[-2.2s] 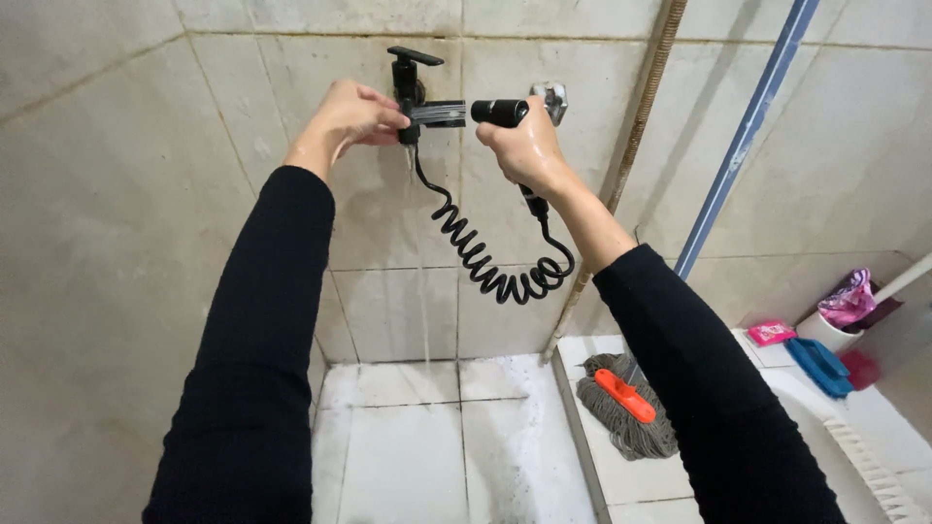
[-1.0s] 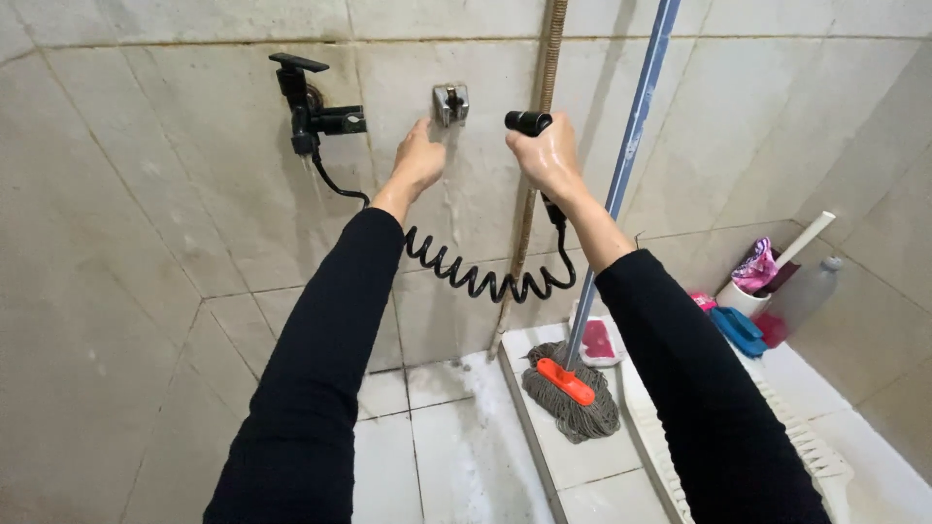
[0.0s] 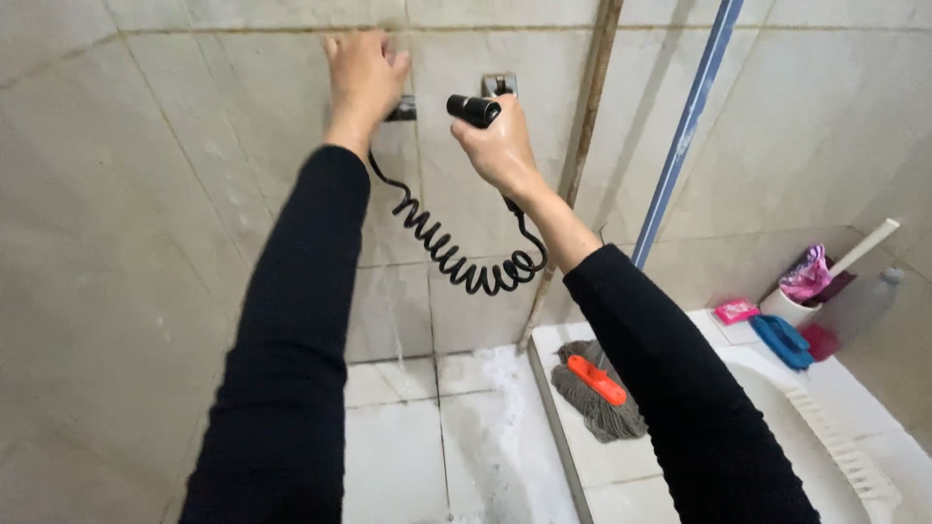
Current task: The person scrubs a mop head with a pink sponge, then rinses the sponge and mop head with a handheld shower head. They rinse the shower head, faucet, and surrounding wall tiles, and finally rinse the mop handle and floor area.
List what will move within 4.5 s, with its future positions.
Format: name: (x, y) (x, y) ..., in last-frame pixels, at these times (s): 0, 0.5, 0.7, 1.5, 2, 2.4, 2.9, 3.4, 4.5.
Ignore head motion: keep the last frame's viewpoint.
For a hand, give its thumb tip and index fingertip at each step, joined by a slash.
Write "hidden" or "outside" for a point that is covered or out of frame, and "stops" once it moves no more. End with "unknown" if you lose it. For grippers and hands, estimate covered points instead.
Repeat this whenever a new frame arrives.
black handheld shower head with coiled hose: (481, 121) (461, 102) (469, 106) (454, 90) outside outside hidden hidden hidden
black faucet handle: hidden hidden hidden (357, 74) (351, 8) outside stops
left hand: (403, 55)/(386, 67) (375, 46)/(353, 62) (370, 51)/(335, 16) (351, 64)/(358, 65) (395, 78)/(354, 47) outside unknown
right hand: (460, 129)/(487, 135) (437, 112)/(468, 117) (440, 111)/(456, 106) (422, 89)/(428, 82) outside outside unknown

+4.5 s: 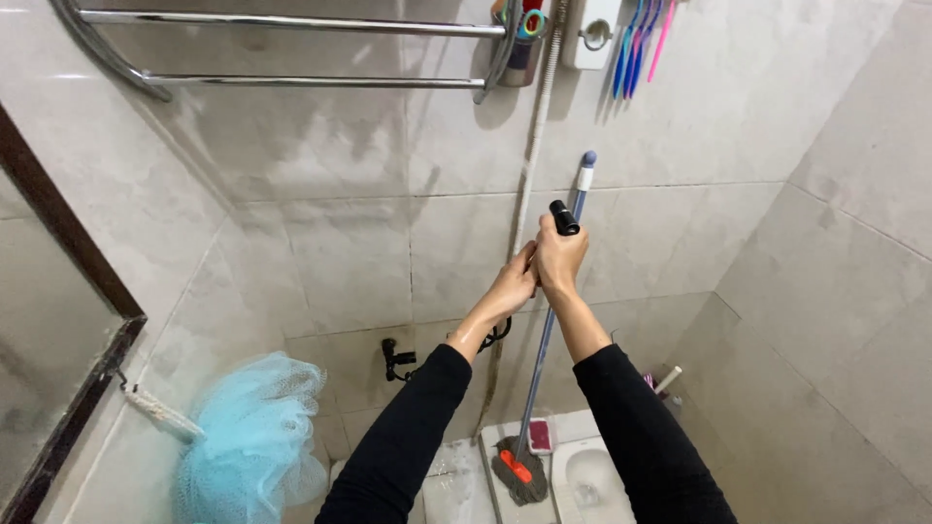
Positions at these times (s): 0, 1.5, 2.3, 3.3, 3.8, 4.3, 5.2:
black handheld shower head with coiled hose: (564, 223) (490, 281) (434, 300) (351, 330) (453, 317) (525, 325) (388, 342)
left hand: (542, 256)/(537, 240) (475, 295)/(483, 298) (427, 314)/(422, 311) (357, 347)/(354, 341) (453, 338)/(459, 338) (521, 338)/(526, 342) (392, 359)/(399, 358)
right hand: (543, 219)/(539, 238) (488, 241)/(468, 243) (448, 274)/(439, 281) (346, 345)/(350, 326) (453, 333)/(449, 321) (521, 338)/(519, 327) (392, 354)/(388, 341)

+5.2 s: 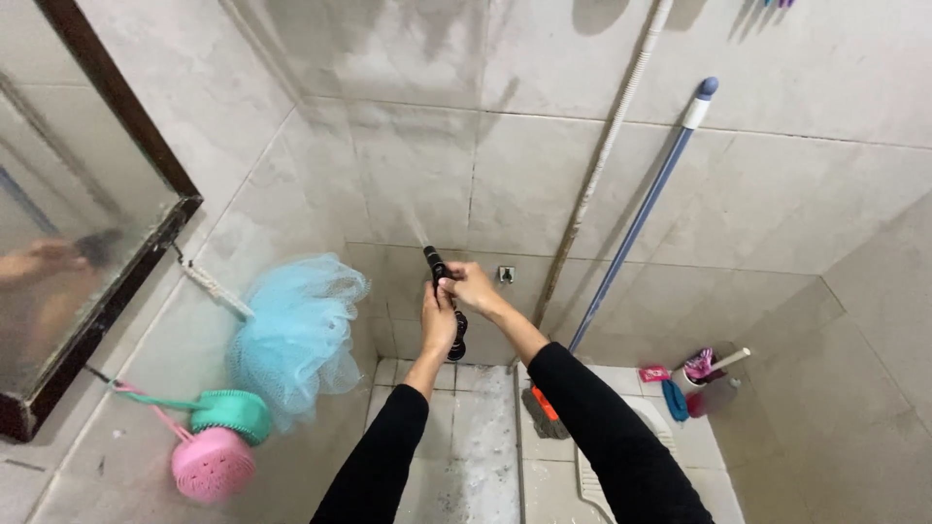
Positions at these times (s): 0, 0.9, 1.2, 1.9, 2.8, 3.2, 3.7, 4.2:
black handheld shower head with coiled hose: (437, 268) (529, 278) (483, 286) (408, 306) (559, 315) (535, 316) (438, 317) (410, 327)
left hand: (438, 285)/(445, 286) (526, 295)/(532, 303) (483, 301)/(491, 310) (416, 321)/(419, 320) (557, 327)/(556, 331) (536, 330)/(538, 337) (444, 333)/(445, 334) (414, 344)/(421, 348)
right hand: (439, 281)/(438, 266) (524, 290)/(526, 280) (481, 300)/(477, 289) (409, 318)/(407, 304) (555, 327)/(555, 320) (531, 329)/(531, 325) (444, 330)/(437, 318) (411, 339)/(410, 326)

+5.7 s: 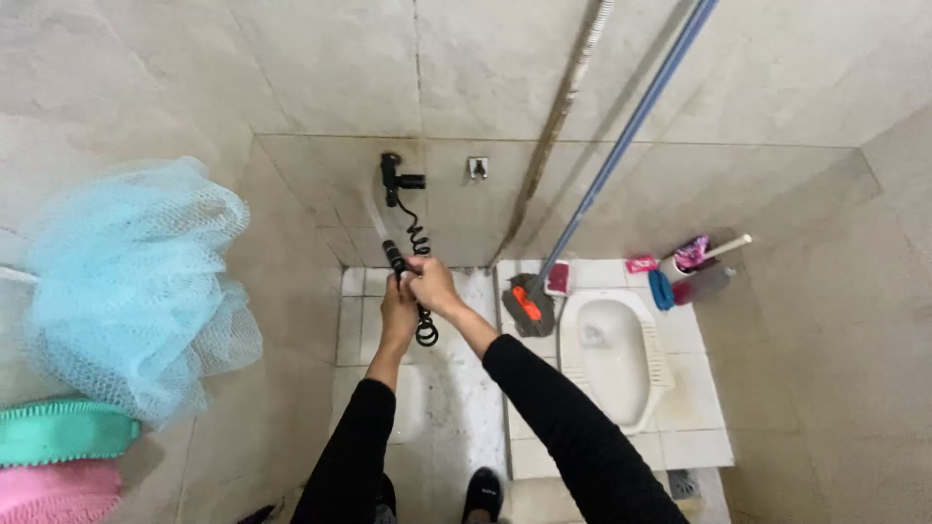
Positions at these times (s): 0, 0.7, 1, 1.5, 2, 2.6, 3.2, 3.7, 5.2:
black handheld shower head with coiled hose: (396, 261) (395, 272) (473, 266) (499, 272) (410, 265) (334, 286) (400, 278) (472, 289) (447, 287)
left hand: (403, 272)/(411, 274) (405, 285)/(413, 287) (467, 284)/(475, 281) (491, 287)/(496, 283) (412, 283)/(414, 271) (340, 302)/(344, 292) (398, 292)/(405, 287) (464, 305)/(470, 301) (442, 304)/(446, 297)
right hand: (400, 273)/(397, 258) (402, 285)/(398, 269) (474, 278)/(477, 263) (497, 282)/(505, 268) (412, 273)/(414, 258) (339, 300)/(338, 281) (399, 293)/(400, 277) (470, 296)/(471, 286) (448, 292)/(453, 280)

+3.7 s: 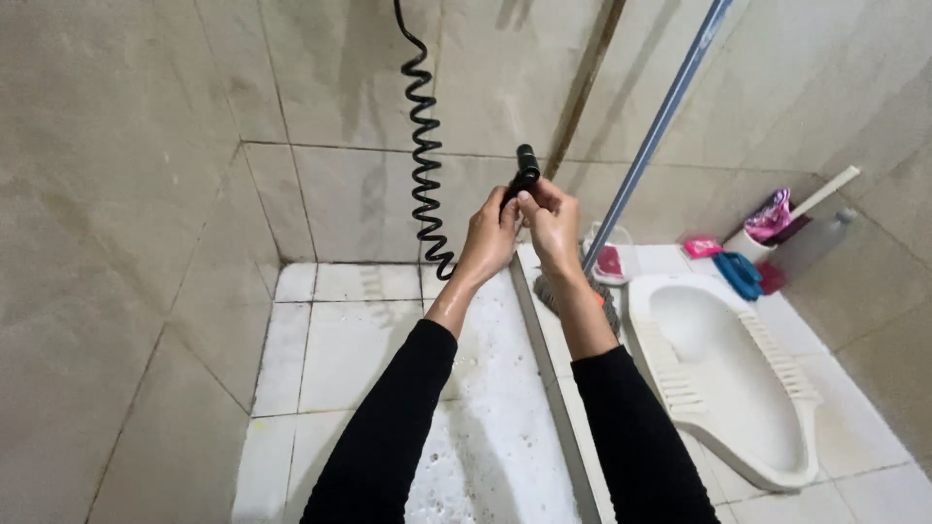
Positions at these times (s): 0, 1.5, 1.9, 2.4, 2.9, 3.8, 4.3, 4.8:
black handheld shower head with coiled hose: (526, 172) (471, 192) (568, 176) (423, 168) (295, 185) (521, 212) (393, 213) (343, 229)
left hand: (513, 200)/(520, 200) (467, 216)/(469, 214) (552, 203)/(549, 191) (420, 186)/(421, 188) (303, 195)/(312, 192) (510, 237)/(508, 231) (395, 238)/(391, 230) (353, 244)/(352, 243)
right hand: (519, 193)/(520, 176) (472, 206)/(478, 190) (559, 195)/(562, 179) (426, 182)/(416, 167) (306, 188)/(288, 182) (522, 230)/(513, 217) (399, 229)/(387, 216) (351, 238)/(342, 219)

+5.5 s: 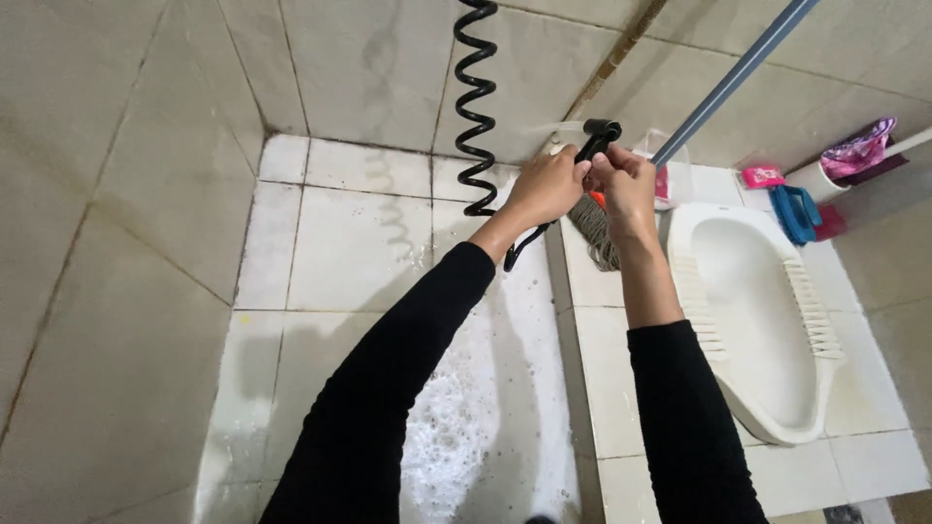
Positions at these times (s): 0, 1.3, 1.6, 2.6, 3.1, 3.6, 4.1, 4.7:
black handheld shower head with coiled hose: (599, 137) (456, 8) outside hidden hidden hidden hidden hidden
left hand: (586, 162)/(577, 163) (459, 68)/(458, 42) outside unknown
right hand: (594, 157)/(594, 147) (458, 46)/(447, 9) outside unknown

